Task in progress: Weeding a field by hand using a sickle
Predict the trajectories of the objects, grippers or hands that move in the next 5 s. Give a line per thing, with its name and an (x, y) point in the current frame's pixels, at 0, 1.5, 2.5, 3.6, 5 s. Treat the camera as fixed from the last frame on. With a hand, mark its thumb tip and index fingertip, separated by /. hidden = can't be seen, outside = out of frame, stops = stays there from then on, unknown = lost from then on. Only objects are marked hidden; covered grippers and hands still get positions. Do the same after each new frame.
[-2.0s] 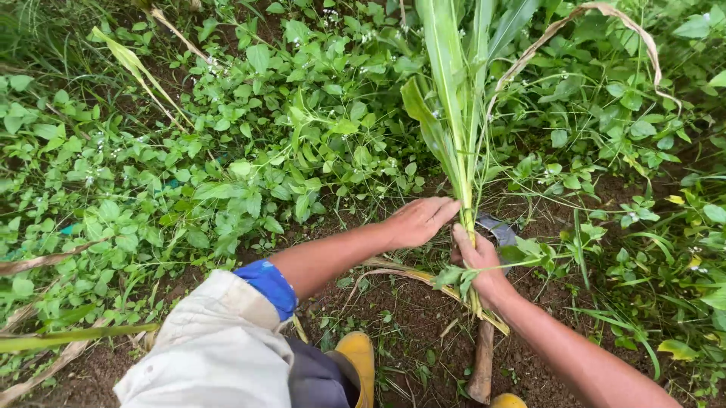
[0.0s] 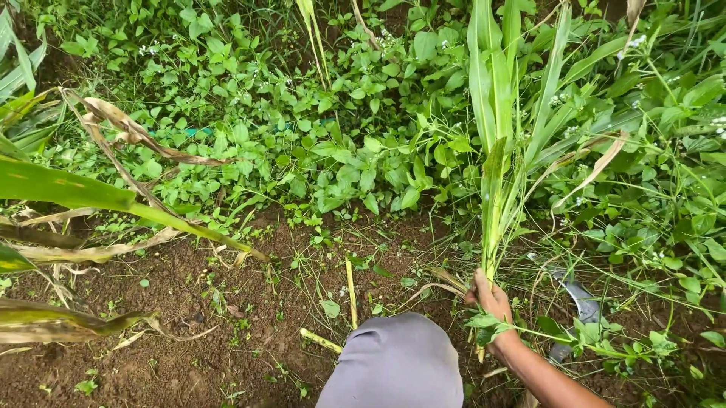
bundle of green corn stalks: (501, 153) (694, 247) (131, 303) outside (61, 377)
left hand: (287, 390)/(282, 386) (520, 307)/(518, 305) (258, 322)/(254, 313) (126, 355)/(130, 347) (281, 314)/(278, 297)
right hand: (480, 274)/(472, 289) (474, 319)/(454, 332) (322, 333)/(317, 323) (224, 328)/(225, 322) (479, 390)/(485, 380)

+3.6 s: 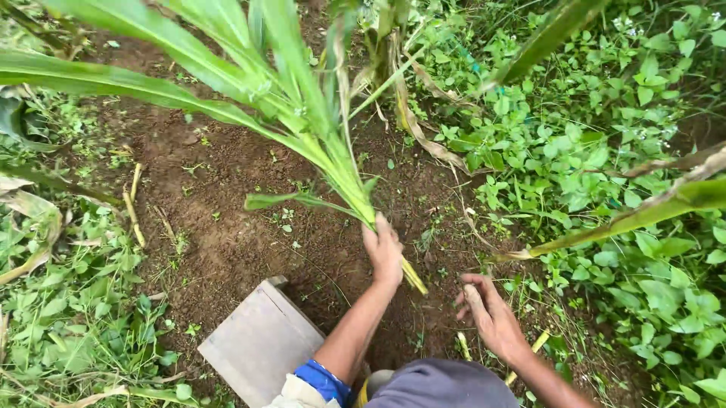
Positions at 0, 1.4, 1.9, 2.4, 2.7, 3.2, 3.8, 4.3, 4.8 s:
bundle of green corn stalks: (309, 127) (445, 233) hidden hidden hidden hidden hidden hidden hidden
left hand: (381, 218)/(384, 213) (550, 348)/(566, 336) outside outside outside outside outside outside outside
right hand: (471, 290)/(461, 279) outside outside outside outside outside outside outside outside

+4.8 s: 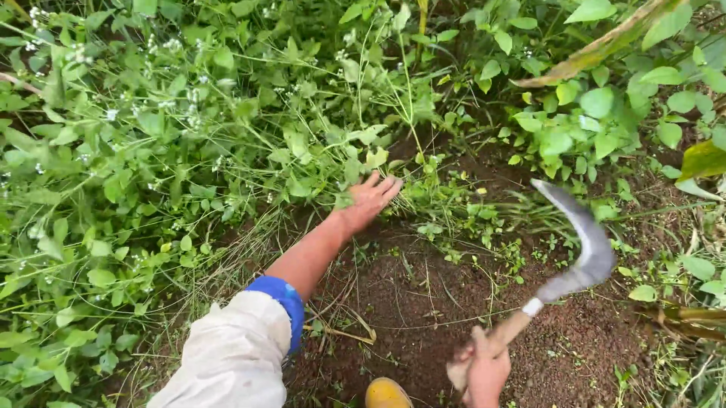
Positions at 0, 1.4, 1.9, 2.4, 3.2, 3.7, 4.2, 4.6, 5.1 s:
sickle with wooden handle: (539, 301) (453, 283) (454, 231) (457, 226) (435, 258) (443, 264) (433, 270) (439, 330) (422, 256)
bunch of white-flowered weeds: (301, 130) (294, 132) (290, 131) (289, 137) (285, 141) (281, 139) (279, 145) (275, 154) (284, 177)
left hand: (359, 193)/(401, 185) (334, 195)/(379, 185) (332, 201)/(376, 189) (330, 205)/(374, 193) (335, 213)/(370, 200) (335, 217)/(361, 204) (324, 220)/(355, 209) (306, 243)/(342, 232) (379, 346)/(392, 284)
right hand: (474, 329)/(471, 334) (433, 339)/(436, 336) (427, 285)/(427, 285) (423, 281)/(425, 282) (417, 316)/(420, 312) (428, 329)/(431, 324) (415, 329)/(418, 325) (425, 403)/(431, 401) (402, 318)/(406, 309)

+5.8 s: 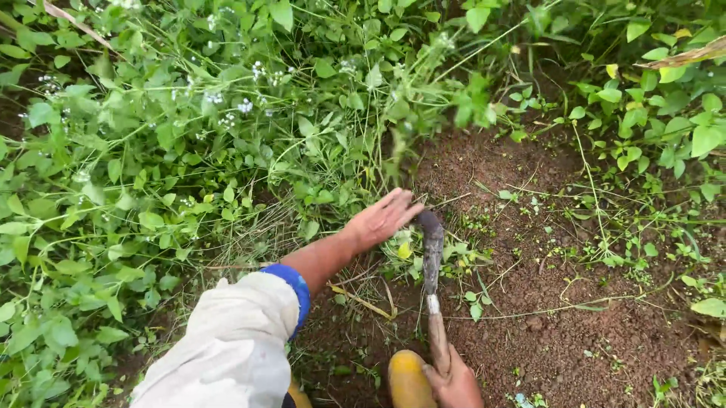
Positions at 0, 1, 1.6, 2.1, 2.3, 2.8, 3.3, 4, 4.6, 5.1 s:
sickle with wooden handle: (432, 299) (407, 326) (390, 297) (371, 289) (423, 242) (448, 209) (425, 196) (369, 224) (386, 289) (440, 250)
bunch of white-flowered weeds: (329, 142) (277, 123) (187, 169) (184, 192) (177, 199) (171, 207) (174, 211) (180, 225) (200, 214) (204, 206)
left hand: (380, 219)/(420, 211) (324, 206)/(332, 202) (238, 240)/(244, 233) (253, 253)/(255, 248) (245, 258)/(249, 253) (233, 274)/(263, 247) (251, 269)/(250, 261) (255, 275)/(290, 246) (279, 253)/(327, 220) (297, 247)/(315, 197)
right hand: (425, 368)/(441, 345) (420, 398)/(421, 369) (400, 364)/(404, 344) (390, 346)/(396, 338) (403, 305)/(408, 303) (408, 264)/(412, 264) (392, 256)/(396, 256) (376, 289)/(380, 283) (392, 360)/(405, 334) (412, 313)/(418, 309)

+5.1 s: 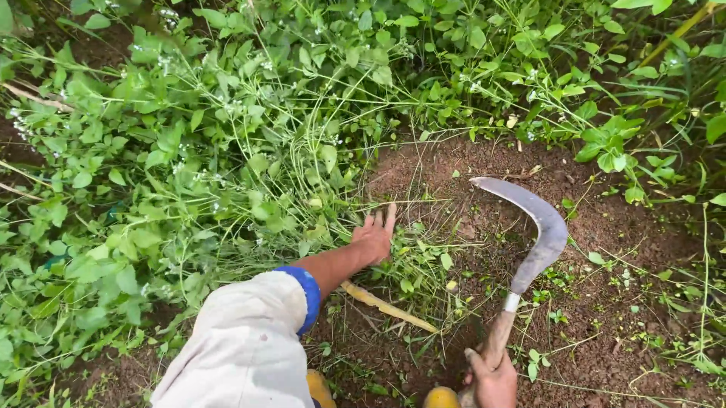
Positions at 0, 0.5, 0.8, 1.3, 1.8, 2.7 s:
sickle with wooden handle: (514, 296) (486, 283) (458, 265) (403, 315) (493, 232) (380, 268)
bunch of white-flowered weeds: (289, 187) (278, 170) (278, 161) (244, 186) (195, 211) (181, 217)
left hand: (365, 251)/(394, 203) (365, 222)/(372, 222) (359, 198)/(366, 206) (314, 253)/(318, 254) (250, 288)/(253, 282) (242, 279)/(252, 271)
right hand: (468, 353)/(474, 350) (456, 343)/(467, 332) (449, 332)/(453, 325) (411, 388)/(411, 365) (493, 316)/(497, 305) (384, 337)/(387, 331)

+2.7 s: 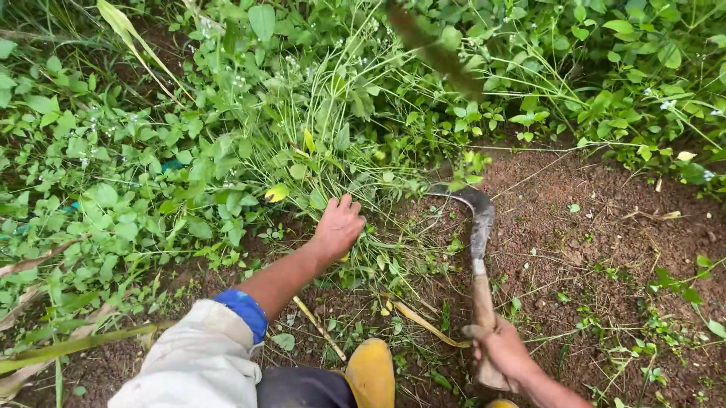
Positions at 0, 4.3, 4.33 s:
sickle with wooden handle: (479, 261) (435, 330) (440, 337)
bunch of white-flowered weeds: (304, 156) (275, 199) (278, 202)
left hand: (340, 230)/(349, 226) (331, 263)/(340, 271) (333, 269)/(341, 275)
right hand: (468, 328)/(469, 324) outside/(469, 382) outside/(473, 387)

